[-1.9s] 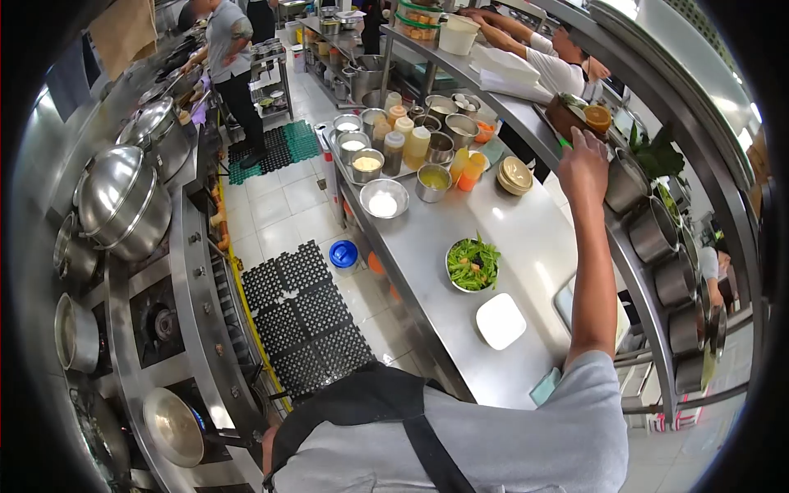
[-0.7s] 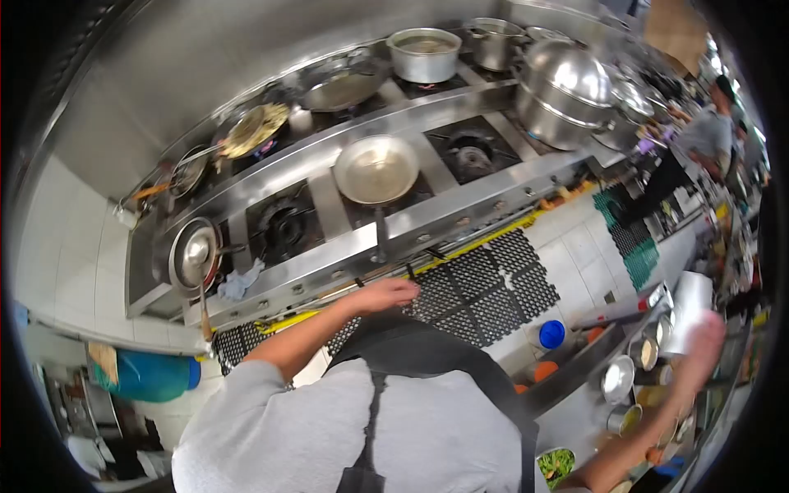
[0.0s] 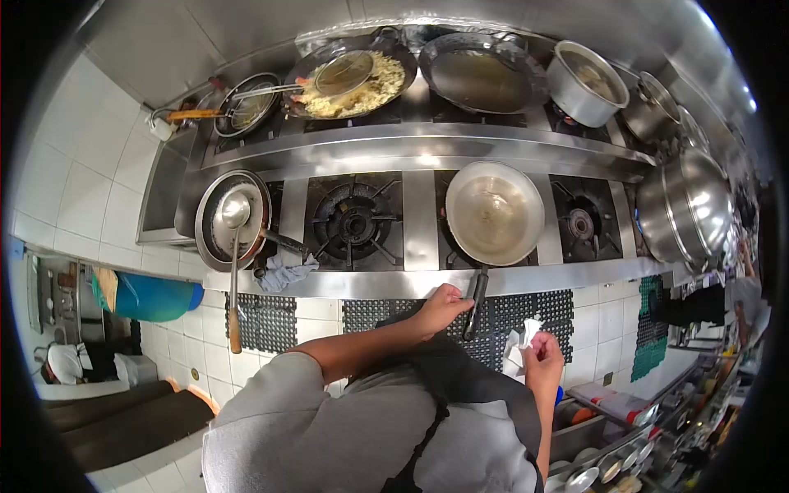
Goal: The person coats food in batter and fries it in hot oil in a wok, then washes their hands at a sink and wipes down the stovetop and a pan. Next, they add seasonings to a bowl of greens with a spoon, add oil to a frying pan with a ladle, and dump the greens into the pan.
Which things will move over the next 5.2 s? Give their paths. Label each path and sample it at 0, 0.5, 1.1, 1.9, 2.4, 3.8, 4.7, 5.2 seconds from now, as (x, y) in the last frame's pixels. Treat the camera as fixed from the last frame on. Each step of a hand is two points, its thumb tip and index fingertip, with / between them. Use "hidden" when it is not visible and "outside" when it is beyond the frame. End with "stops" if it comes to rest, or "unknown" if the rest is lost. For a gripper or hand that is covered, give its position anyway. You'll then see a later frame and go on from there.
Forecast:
white paper towel: (520, 345) (519, 358) (531, 277) (545, 321) (521, 330) (555, 283) hidden hidden
silver frying pan with black handle: (494, 214) (492, 219) (557, 290) (562, 307) (561, 307) (509, 226) (499, 207) (499, 207)
left hand: (472, 304)/(463, 294) (477, 300)/(466, 307) (462, 392)/(448, 387) (462, 394)/(454, 384) (459, 388)/(452, 381) (456, 316)/(446, 313) (416, 266)/(410, 282) (435, 335)/(424, 326)
right hand: (526, 348)/(530, 341) (536, 356)/(535, 349) (542, 288)/(539, 277) (553, 340)/(555, 334) (538, 337)/(532, 332) (563, 288)/(562, 280) (364, 449)/(363, 449) (292, 452)/(289, 452)

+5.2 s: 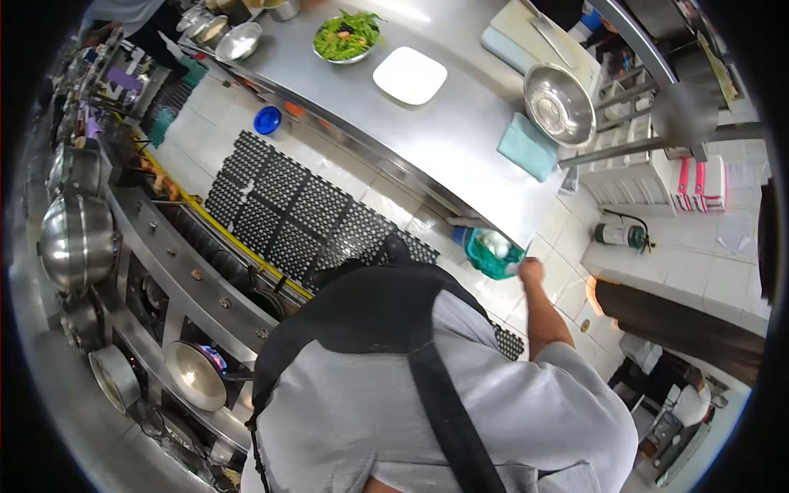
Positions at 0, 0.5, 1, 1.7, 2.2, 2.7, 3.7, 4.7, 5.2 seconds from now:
metal bowl of greens: (346, 38) (346, 38) (346, 38) (341, 33) (326, 32) (258, 40) (190, 32) (190, 19) (187, 22)
long metal spoon: hidden hidden hidden hidden hidden outside outside outside (158, 6)
left hand: (283, 324)/(294, 327) (298, 300)/(298, 303) (274, 298)/(275, 302) (166, 100)/(171, 101) (189, 19)/(192, 14) outside outside outside (149, 3)/(156, 4)
right hand: (521, 263)/(527, 262) (445, 117)/(444, 111) (357, 54)/(355, 60) (342, 58)/(340, 60) (321, 61)/(322, 61) (249, 75)/(253, 72) (177, 63)/(181, 63) (191, 34)/(192, 38) (188, 36)/(189, 42)

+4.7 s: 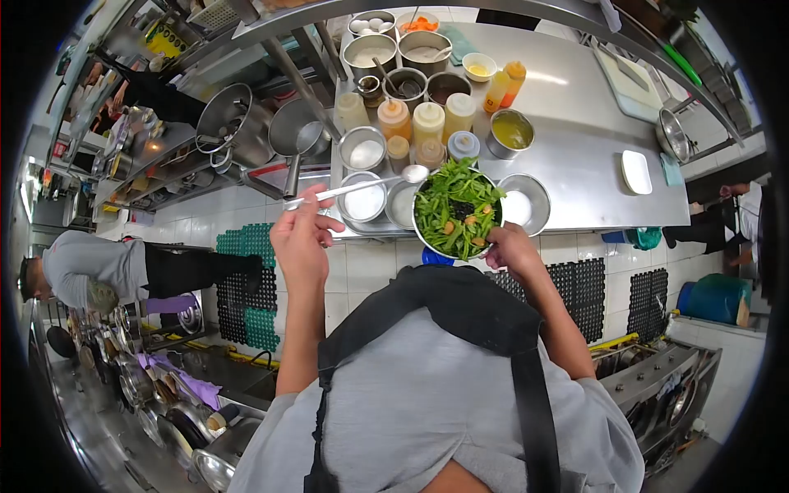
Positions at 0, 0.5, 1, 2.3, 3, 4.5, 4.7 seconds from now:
metal bowl of greens: (457, 212) (464, 219) (472, 221) (508, 231) (493, 216) (542, 230) (538, 227)
long metal spoon: (357, 187) (421, 219) (434, 232) (379, 214) (430, 218) (447, 201) (442, 201)
left hand: (309, 195)/(322, 188) (357, 211)/(371, 208) (365, 221)/(376, 210) (356, 212)/(363, 209) (390, 214)/(395, 202) (422, 200)/(425, 200) (419, 198)/(422, 201)
right hand: (491, 235)/(485, 240) (496, 242)/(488, 247) (504, 245)/(494, 251) (533, 261)/(526, 264) (519, 243)/(513, 247) (558, 264)/(549, 268) (554, 263)/(547, 264)

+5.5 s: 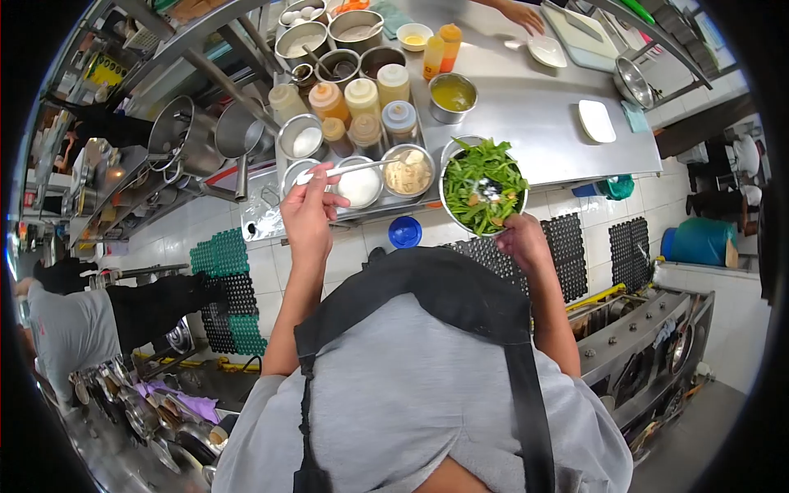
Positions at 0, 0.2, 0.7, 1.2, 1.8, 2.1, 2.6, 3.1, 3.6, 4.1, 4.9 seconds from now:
metal bowl of greens: (483, 187) (474, 183) (479, 191) (479, 195) (484, 216) (521, 248) (596, 305) (565, 398) (512, 435) stops
long metal spoon: (355, 168) (363, 174) (380, 189) (354, 180) (324, 183) (318, 174) (425, 220) hidden hidden hidden hidden
left hand: (322, 173)/(334, 169) (367, 180)/(369, 169) (374, 191)/(375, 186) (322, 182)/(333, 176) (314, 186)/(314, 184) (288, 176)/(289, 175) (499, 255)/(490, 257) (570, 289)/(564, 278) (613, 275)/(608, 266) (625, 250)/(618, 241) (629, 227)/(625, 225)
right hand: (508, 218)/(498, 222) (498, 215)/(489, 218) (504, 225)/(495, 227) (503, 225)/(494, 230) (503, 251)/(493, 256) (524, 284)/(514, 290) (578, 332)/(570, 329) (542, 402)/(543, 395) (499, 422)/(502, 416) (488, 411)/(492, 401) (663, 371)/(658, 373)

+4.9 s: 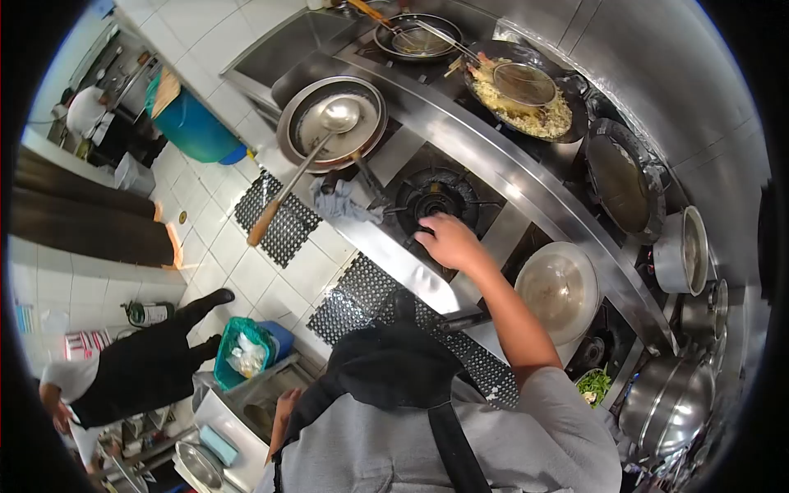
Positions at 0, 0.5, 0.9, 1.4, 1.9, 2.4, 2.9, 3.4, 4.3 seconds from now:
pair of wooden chopsticks: (456, 67) (456, 67) (453, 67) (448, 67) (443, 78) (482, 241) (476, 260) stops
metal ladle with wooden handle: (306, 161) (306, 161) (306, 161) (306, 161) (306, 161) (306, 161) (306, 161) (344, 159) (486, 253)
left hand: (300, 393)/(301, 388) (288, 330)/(292, 329) (254, 280)/(259, 285) (251, 272)/(254, 279) (253, 274)/(256, 280) (263, 241)/(268, 247) (279, 183)/(292, 202) (285, 208)/(296, 224) (392, 331)/(387, 329)
right hand: (421, 236)/(425, 223) (403, 127)/(420, 110) (439, 72)/(451, 60) (429, 80)/(439, 71) (430, 102)/(432, 99) (462, 259)/(464, 261) (374, 226)/(376, 234) (325, 162)/(323, 164) (511, 369)/(502, 330)

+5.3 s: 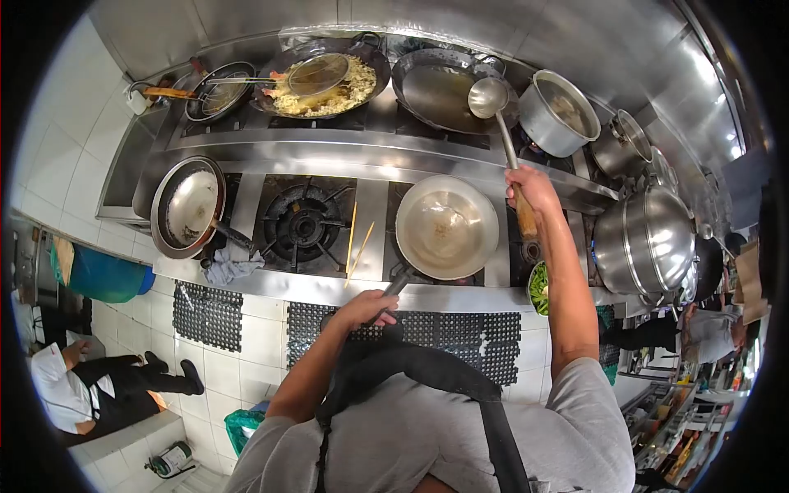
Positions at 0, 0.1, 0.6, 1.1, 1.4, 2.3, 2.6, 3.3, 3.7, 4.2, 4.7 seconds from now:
metal ladle with wooden handle: (507, 145) (501, 144) (491, 146) (492, 150) (507, 167) (469, 289) (476, 289) (456, 285) (470, 295) (332, 242) (213, 242)
left hand: (396, 298)/(394, 306) (398, 299)/(396, 306) (402, 300)/(402, 299) (406, 303)/(405, 307) (408, 304)/(404, 310) (393, 319)/(402, 334) (350, 300)/(349, 304) (307, 318)/(310, 321) (281, 315)/(286, 319) (258, 313)/(271, 312) (199, 265)/(220, 259)
right hand: (507, 173)/(509, 175) (503, 173)/(506, 175) (499, 166)/(498, 170) (507, 166)/(497, 168) (532, 200)/(515, 193) (476, 348)/(473, 331) (472, 348)/(482, 327) (439, 345)/(447, 324) (449, 355)/(456, 333) (322, 308)/(317, 295) (208, 261)/(224, 267)

